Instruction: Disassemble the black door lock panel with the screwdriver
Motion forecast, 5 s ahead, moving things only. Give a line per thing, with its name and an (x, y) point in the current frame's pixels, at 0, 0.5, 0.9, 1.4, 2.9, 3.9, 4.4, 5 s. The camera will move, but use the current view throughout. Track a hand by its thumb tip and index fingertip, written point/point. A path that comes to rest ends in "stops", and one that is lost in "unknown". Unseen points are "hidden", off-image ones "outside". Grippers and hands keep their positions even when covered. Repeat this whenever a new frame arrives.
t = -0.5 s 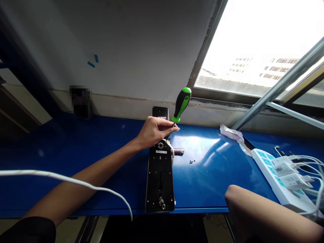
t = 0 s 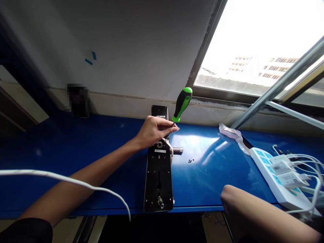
left hand: (181, 131)/(180, 127) (182, 131)/(181, 128) (179, 135)/(178, 132) (165, 138)/(175, 139) (163, 143)/(170, 142) stops

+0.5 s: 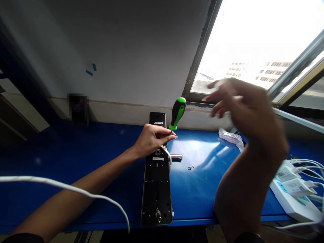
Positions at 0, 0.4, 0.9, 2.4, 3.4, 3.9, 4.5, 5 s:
green and black screwdriver: (176, 117) (178, 118) (177, 120) (181, 122) (179, 120) (178, 119) (180, 119) (189, 115)
left hand: (179, 139)/(178, 136) (176, 143)/(176, 140) (162, 145)/(173, 147) (160, 151)/(167, 150) (161, 151)/(167, 150) (161, 150)/(167, 150) (161, 149)/(167, 150) (165, 144)/(169, 147)

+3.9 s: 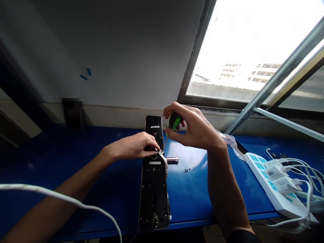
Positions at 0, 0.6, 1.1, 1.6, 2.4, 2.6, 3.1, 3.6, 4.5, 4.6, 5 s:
green and black screwdriver: (173, 125) (175, 125) (183, 121) (179, 122) (200, 119) (214, 130) (212, 135) (212, 135) (213, 135) (213, 134) (215, 135)
left hand: (158, 155)/(164, 154) (158, 153)/(163, 154) (161, 148)/(166, 151) (159, 149)/(165, 151) (173, 153)/(172, 153) (178, 159)/(176, 162) (183, 161)/(185, 166) (184, 166)/(184, 169) (187, 165)/(187, 168) (187, 164)/(188, 168) (188, 165)/(191, 170)
right hand: (168, 129)/(164, 118) (173, 128)/(165, 116) (183, 126)/(175, 113) (178, 127)/(169, 115) (197, 124)/(193, 108) (209, 134)/(202, 120) (209, 138)/(203, 128) (209, 139)/(203, 128) (210, 138)/(204, 127) (210, 138)/(204, 127) (213, 139)/(206, 127)

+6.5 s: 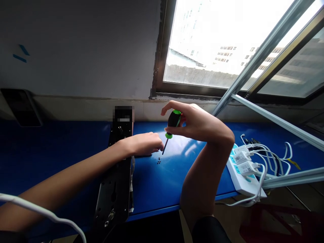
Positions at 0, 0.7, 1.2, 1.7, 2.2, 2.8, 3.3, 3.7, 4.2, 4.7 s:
green and black screwdriver: (172, 126) (136, 100) (120, 103) (115, 104) (118, 106) (118, 109) (127, 107) (124, 110) (124, 108) (126, 107)
left hand: (155, 151)/(159, 155) (122, 128)/(134, 128) (118, 130)/(131, 128) (121, 135)/(132, 127) (128, 141)/(131, 122) (127, 145)/(129, 118) (130, 142)/(130, 123) (129, 141)/(131, 127) (130, 140)/(131, 126) (125, 136)/(130, 128)
right hand: (169, 131)/(163, 119) (134, 106)/(129, 89) (118, 108)/(111, 94) (115, 108)/(104, 89) (112, 111)/(106, 91) (114, 112)/(107, 96) (117, 108)/(120, 99) (110, 113)/(118, 102) (120, 112)/(112, 97) (121, 111)/(115, 93)

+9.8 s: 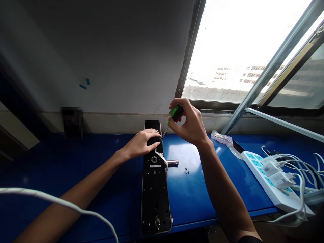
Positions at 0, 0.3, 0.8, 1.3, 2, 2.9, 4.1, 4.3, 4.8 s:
green and black screwdriver: (175, 115) (179, 115) (200, 138) (223, 141) (219, 141) (181, 154) (171, 178) (171, 178) hidden
black door lock back plate: (155, 177) (155, 177) (155, 177) (155, 177) (155, 177) (155, 177) (155, 177) (155, 177) (169, 164)
white lock connector cable: (166, 163) (166, 163) (166, 163) (166, 163) (166, 163) (166, 163) (166, 163) (166, 163) (193, 159)
left hand: (161, 144)/(163, 137) (163, 142)/(164, 141) (178, 161)/(176, 165) (182, 160)/(181, 166) (183, 163)/(183, 168) (157, 162)/(161, 152) (149, 152)/(152, 147) (145, 148)/(148, 144) (163, 139)/(164, 144)
right hand: (172, 119)/(170, 108) (177, 119)/(174, 105) (195, 138)/(188, 128) (211, 141)/(205, 130) (210, 141)/(202, 131) (178, 151)/(181, 150) (150, 141)/(150, 140) (150, 138)/(150, 141) (166, 122)/(164, 124)

